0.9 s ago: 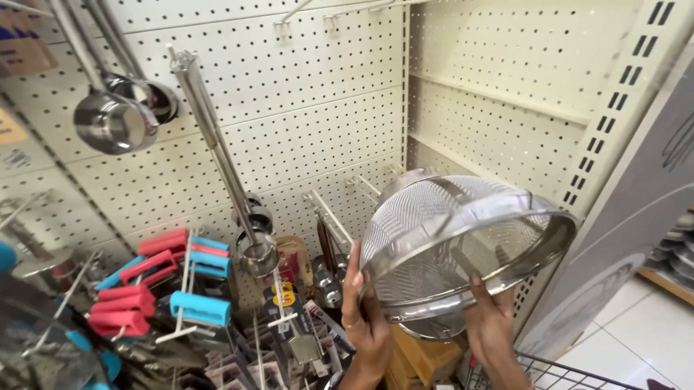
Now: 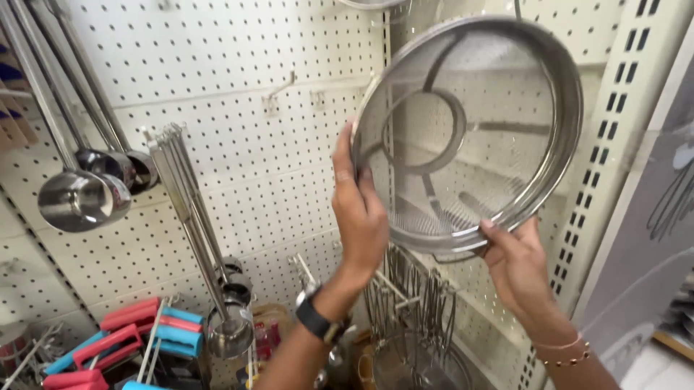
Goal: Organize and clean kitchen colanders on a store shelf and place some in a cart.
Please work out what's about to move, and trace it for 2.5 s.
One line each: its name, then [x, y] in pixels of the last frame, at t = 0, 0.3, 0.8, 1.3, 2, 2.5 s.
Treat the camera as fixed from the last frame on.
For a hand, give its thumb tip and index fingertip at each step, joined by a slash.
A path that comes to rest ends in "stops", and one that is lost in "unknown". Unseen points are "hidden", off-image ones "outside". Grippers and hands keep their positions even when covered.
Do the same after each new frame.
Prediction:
large steel mesh colander: [466, 135] [503, 43] outside outside outside outside
left hand: [364, 176]/[345, 125] [382, 82]/outside [474, 63]/outside outside outside outside
right hand: [489, 223]/[500, 196] [520, 148]/[532, 112] [532, 26]/outside outside outside outside

